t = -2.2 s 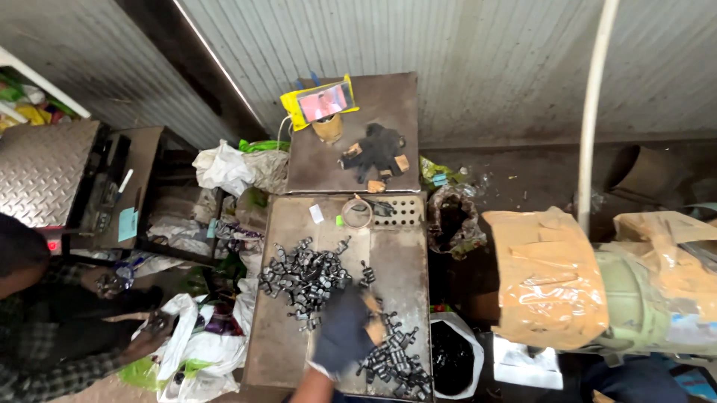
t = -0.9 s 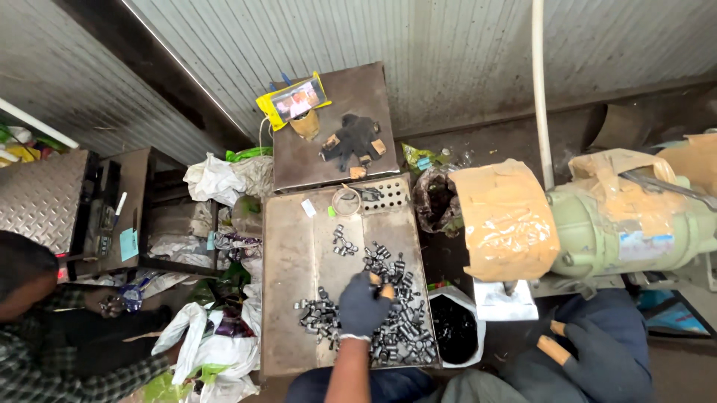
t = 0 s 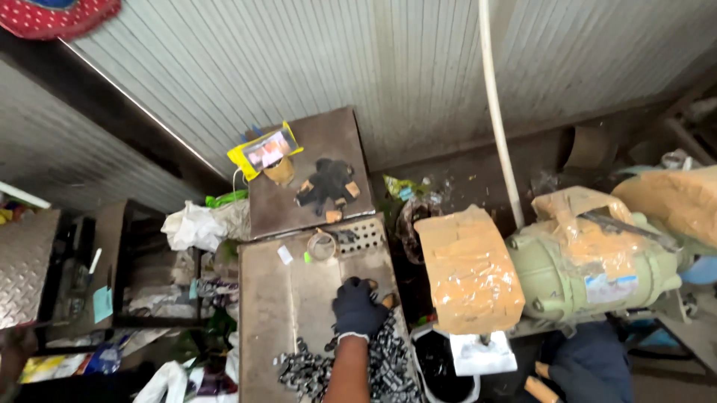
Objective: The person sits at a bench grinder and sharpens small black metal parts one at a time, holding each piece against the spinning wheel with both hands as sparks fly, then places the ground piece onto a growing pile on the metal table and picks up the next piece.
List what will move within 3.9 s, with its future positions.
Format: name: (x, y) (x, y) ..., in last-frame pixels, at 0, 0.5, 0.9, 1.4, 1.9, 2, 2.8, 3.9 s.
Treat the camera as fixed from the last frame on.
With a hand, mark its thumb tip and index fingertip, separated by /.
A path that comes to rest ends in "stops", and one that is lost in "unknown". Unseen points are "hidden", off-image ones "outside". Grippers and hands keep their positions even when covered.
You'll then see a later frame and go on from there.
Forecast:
handful of black metal parts: hidden hidden (373, 359) outside outside outside hidden outside
small black metal part: hidden hidden hidden hidden outside (498, 377) (497, 344) hidden
left hand: (390, 302)/(373, 288) (395, 335)/(384, 324) (390, 351)/(375, 360) (405, 397)/(414, 400) outside/(449, 401) (447, 401)/(453, 396) (491, 359)/(480, 348) (467, 399)/(480, 392)
right hand: (526, 385)/(532, 360) (541, 391)/(544, 369) (538, 398)/(542, 376) outside outside (515, 397)/(511, 364) (503, 360)/(495, 336) outside

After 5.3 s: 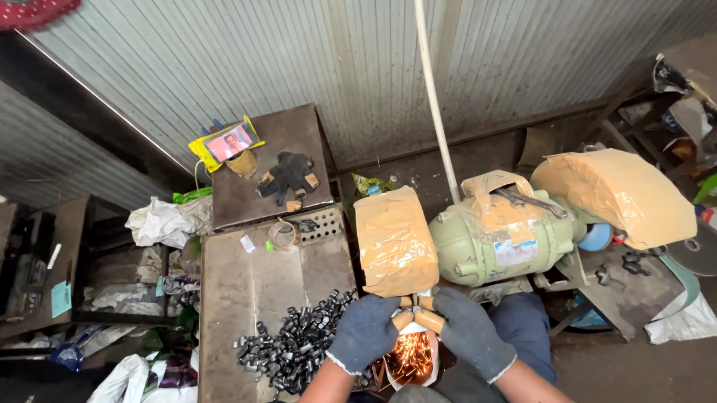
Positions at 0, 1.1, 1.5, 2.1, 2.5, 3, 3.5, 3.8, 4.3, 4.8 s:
handful of black metal parts: hidden (411, 390) (394, 366) (395, 379) (396, 387) (397, 398) (387, 354) (394, 348) (415, 370) hidden
small black metal part: hidden hidden (409, 359) (414, 305) (409, 306) (412, 363) hidden hidden hidden hidden
left hand: (409, 318)/(402, 309) (389, 361)/(393, 347) (375, 340)/(383, 336) (410, 316)/(403, 303) (401, 318)/(397, 307) (398, 354)/(404, 370) (362, 342)/(394, 340) (359, 337)/(395, 335) (408, 349)/(416, 340) (410, 336)/(395, 315)
right hand: (421, 318)/(419, 300) outside/(408, 357) (423, 368)/(414, 345) (421, 318)/(416, 298) (415, 317)/(419, 299) (426, 371)/(422, 347) outside/(382, 385) outside/(389, 389) (430, 342)/(416, 319) (432, 347)/(427, 322)

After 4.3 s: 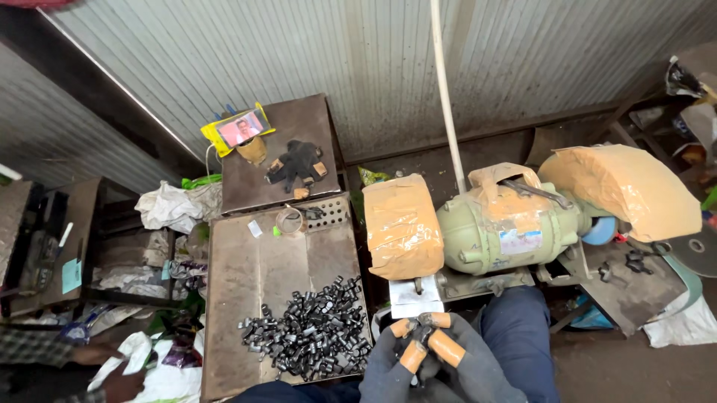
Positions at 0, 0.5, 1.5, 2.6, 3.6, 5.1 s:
small black metal part: (423, 326) (423, 317) (404, 297) hidden hidden hidden
small black metal part: hidden hidden hidden (422, 290) (412, 349) hidden
left hand: (413, 335)/(420, 327) (415, 321)/(401, 301) (399, 308)/(391, 298) (414, 297)/(401, 280) (399, 361)/(396, 349) (400, 301)/(399, 288)
right hand: (436, 327)/(421, 305) (437, 333)/(432, 309) (416, 300)/(424, 287) (428, 303)/(432, 285) (436, 357)/(439, 339) (417, 300)/(422, 282)

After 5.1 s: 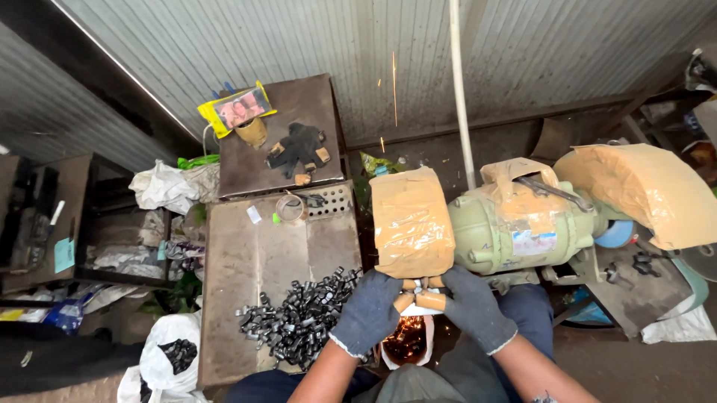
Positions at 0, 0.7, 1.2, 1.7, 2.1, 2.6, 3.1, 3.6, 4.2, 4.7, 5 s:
small black metal part: hidden hidden (331, 312) (403, 323) (425, 290) (424, 290) (406, 294) hidden hidden hidden hidden
small black metal part: hidden hidden hidden (392, 349) hidden hidden hidden (404, 358) (427, 292) (422, 290) (412, 292)
left hand: (405, 300)/(405, 286) (367, 329)/(363, 309) (343, 309)/(341, 297) (375, 320)/(398, 313) (417, 300)/(409, 284) (416, 300)/(411, 287) (406, 309)/(398, 298) (404, 354)/(401, 338) (418, 300)/(407, 281) (415, 302)/(411, 288) (404, 301)/(397, 289)
right hand: (423, 299)/(428, 280) (442, 365)/(448, 349) (418, 365)/(421, 341) (423, 351)/(418, 315) (430, 305)/(438, 286) (428, 301)/(427, 281) (420, 300)/(430, 285) (417, 385)/(406, 346) (433, 306)/(437, 288) (425, 298)/(428, 281) (417, 299)/(426, 280)

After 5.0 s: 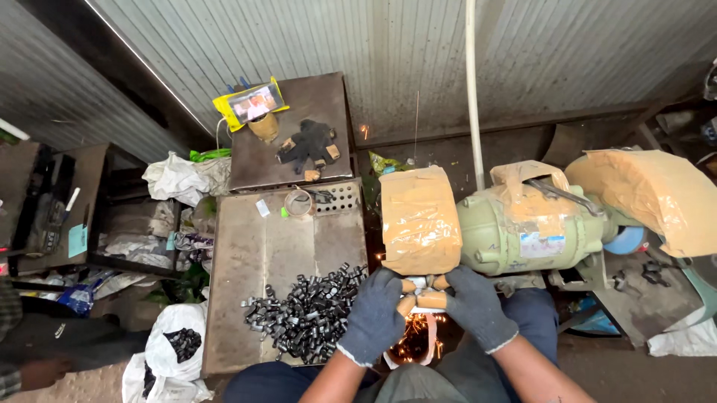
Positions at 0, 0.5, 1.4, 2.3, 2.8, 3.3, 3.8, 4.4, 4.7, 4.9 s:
small black metal part: hidden hidden (431, 285) (418, 336) hidden hidden hidden hidden hidden hidden
small black metal part: hidden hidden hidden hidden hidden (425, 304) (430, 288) (413, 303) hidden hidden
left hand: (409, 299)/(403, 287) (388, 349)/(388, 337) (426, 293)/(422, 276) (410, 348)/(407, 330) (367, 341)/(373, 322) (410, 309)/(397, 283) (423, 297)/(419, 285) (405, 318)/(400, 302) (379, 352)/(378, 347) (364, 353)/(366, 349)
right hand: (422, 298)/(432, 280) (443, 361)/(450, 348) (434, 298)/(438, 282) (433, 340)/(438, 324) (443, 364)/(445, 348) (433, 319)/(436, 299) (434, 300)/(434, 279) (424, 305)/(431, 289) (443, 359)/(449, 348) (443, 360)/(452, 345)

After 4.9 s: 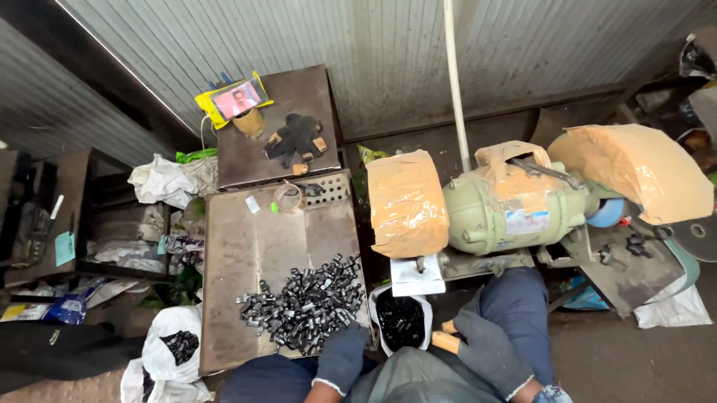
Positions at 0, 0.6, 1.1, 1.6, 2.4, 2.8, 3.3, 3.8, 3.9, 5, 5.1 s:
small black metal part: hidden (423, 273) (417, 272) (412, 312) hidden hidden hidden hidden hidden hidden hidden
small black metal part: hidden hidden hidden hidden (410, 295) (419, 270) (411, 274) hidden hidden hidden hidden
left hand: (361, 342)/(363, 339) (415, 277)/(406, 258) (407, 281)/(407, 267) (405, 327)/(402, 313) (400, 304)/(390, 284) (413, 278)/(409, 261) (401, 284)/(396, 272) (356, 314)/(359, 302) (323, 312)/(324, 297) (408, 283)/(406, 273) (402, 280)/(399, 266)
right hand: (438, 342)/(446, 327) (429, 283)/(431, 268) (423, 281)/(423, 263) (425, 316)/(434, 299) (424, 312)/(426, 288) (423, 282)/(423, 262) (417, 282)/(424, 266) (442, 337)/(453, 325) (447, 338)/(457, 324) (421, 284)/(415, 264) (419, 281)/(417, 261)

